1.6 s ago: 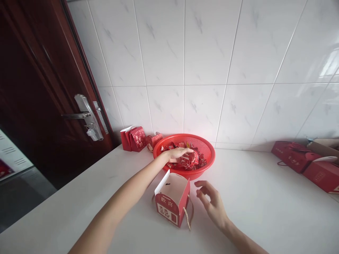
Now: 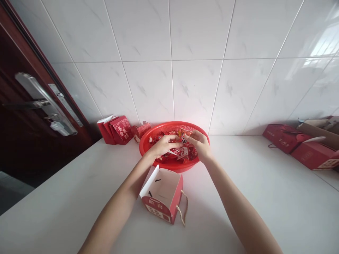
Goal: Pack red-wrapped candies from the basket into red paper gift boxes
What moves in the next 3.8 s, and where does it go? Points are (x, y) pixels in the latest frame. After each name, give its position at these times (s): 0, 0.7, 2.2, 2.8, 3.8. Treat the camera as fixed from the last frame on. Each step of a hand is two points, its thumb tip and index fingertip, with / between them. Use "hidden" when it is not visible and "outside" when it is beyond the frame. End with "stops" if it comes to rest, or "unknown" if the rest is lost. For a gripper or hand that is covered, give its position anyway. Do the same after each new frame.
handful of red-wrapped candies: (185, 138) (190, 140) (193, 137) (194, 134) (193, 134)
left hand: (185, 145)/(183, 144) (174, 139)/(179, 136) (184, 159)/(186, 148) (180, 158)/(183, 153) (188, 129)/(186, 133)
right hand: (184, 135)/(188, 136) (188, 133)/(191, 138) stops

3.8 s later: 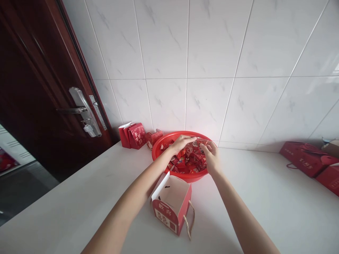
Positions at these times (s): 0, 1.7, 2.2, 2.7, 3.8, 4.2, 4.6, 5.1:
handful of red-wrapped candies: (203, 145) (204, 145) (204, 146) (205, 145) (211, 145) (213, 145) stops
left hand: (199, 139)/(197, 143) (188, 158)/(186, 157) (191, 158)/(192, 160) (195, 151)/(193, 154) (196, 143)/(198, 148) (194, 171)/(200, 166) (186, 162)/(188, 159) (185, 160)/(188, 163)
right hand: (200, 143)/(201, 145) (201, 144)/(203, 144) (202, 144)/(203, 145) (203, 143)/(202, 143) (205, 143)/(209, 143) stops

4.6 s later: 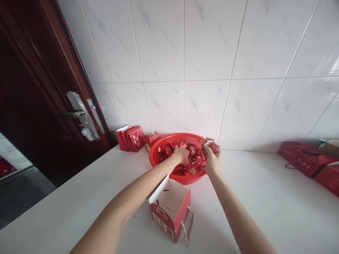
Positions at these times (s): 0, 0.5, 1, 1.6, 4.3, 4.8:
left hand: (185, 164)/(186, 162) (184, 163)/(186, 165) (190, 172)/(196, 162) (189, 150)/(192, 147) (180, 152)/(183, 152) (173, 146)/(177, 146)

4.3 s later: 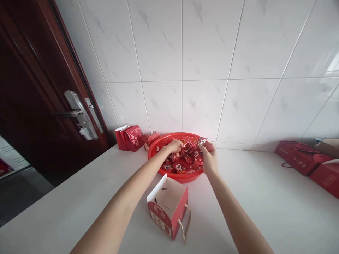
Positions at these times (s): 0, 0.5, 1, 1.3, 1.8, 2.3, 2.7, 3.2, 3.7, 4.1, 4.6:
red paper gift box with rope handles: (167, 207) (167, 207) (167, 207) (167, 207) (171, 217) (173, 215) (173, 217) (179, 224) (185, 231) (185, 228) (185, 228)
handful of red-wrapped candies: (206, 146) (206, 146) (176, 166) (170, 186) (169, 191) (170, 197) (174, 210) (183, 224) stops
left hand: (179, 152)/(182, 151) (172, 145)/(176, 145) (167, 164)/(165, 168) (156, 186)/(162, 182) (157, 189)/(162, 190) (160, 189)/(162, 194) (160, 190)/(167, 191) (163, 192)/(168, 200) (175, 194)/(181, 194) (159, 157)/(166, 159) (165, 154)/(176, 151)
right hand: (199, 144)/(202, 143) (199, 144)/(201, 143) (175, 172)/(172, 166) (175, 189)/(164, 193) (171, 190)/(161, 199) (171, 192)/(167, 184) (175, 197)/(162, 207) (182, 204)/(186, 202) (193, 197)/(193, 199) (191, 160)/(189, 164) (186, 164)/(185, 166)

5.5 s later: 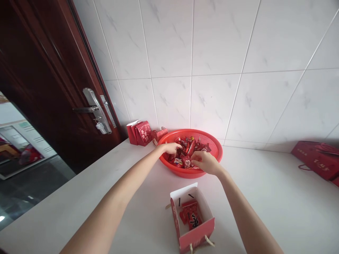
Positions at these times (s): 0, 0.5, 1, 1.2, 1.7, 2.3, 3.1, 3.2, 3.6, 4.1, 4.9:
red candy packet with white label: hidden hidden hidden hidden (179, 143) (178, 141) (184, 141) (187, 143) (190, 148) (188, 153) (200, 159)
left hand: (174, 157)/(183, 150) (172, 149)/(180, 147) (173, 155)/(176, 154) (174, 153)/(179, 153) (180, 147)/(183, 150) (174, 150)/(178, 151) (190, 147)/(188, 144) (192, 146)/(190, 143) (191, 143)/(190, 148) (193, 153)/(192, 159) (192, 172)/(194, 172)
right hand: (193, 162)/(191, 163) (193, 162)/(191, 163) (193, 162)/(192, 163) (193, 162)/(192, 163) (194, 163)/(192, 164) (193, 163)/(192, 164) (192, 157)/(192, 157) (190, 155)/(191, 156) (188, 156)/(194, 158) (187, 162)/(189, 152) (203, 148)/(207, 152)

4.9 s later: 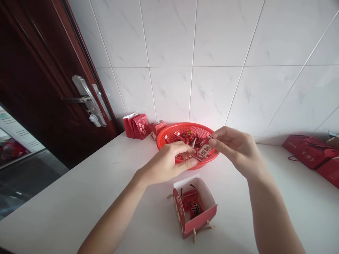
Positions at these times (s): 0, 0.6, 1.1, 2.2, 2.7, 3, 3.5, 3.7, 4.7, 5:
red paper gift box with rope handles: (194, 207) (197, 212) hidden (193, 190) (195, 193) (196, 196) (194, 198) (195, 197) (201, 199) (202, 199)
red candy packet with white label: (204, 150) (203, 171) (193, 184) hidden hidden hidden hidden hidden hidden hidden
left hand: (196, 163)/(196, 163) (180, 190)/(185, 197) unknown
right hand: (209, 139)/(212, 143) (206, 164)/(205, 166) (198, 174)/(200, 185) (206, 184)/(208, 191) (212, 179)/(213, 177) (212, 183)/(211, 179) (208, 187)/(207, 189) (206, 192)/(203, 197) (211, 184)/(214, 184) (211, 185)/(208, 179)

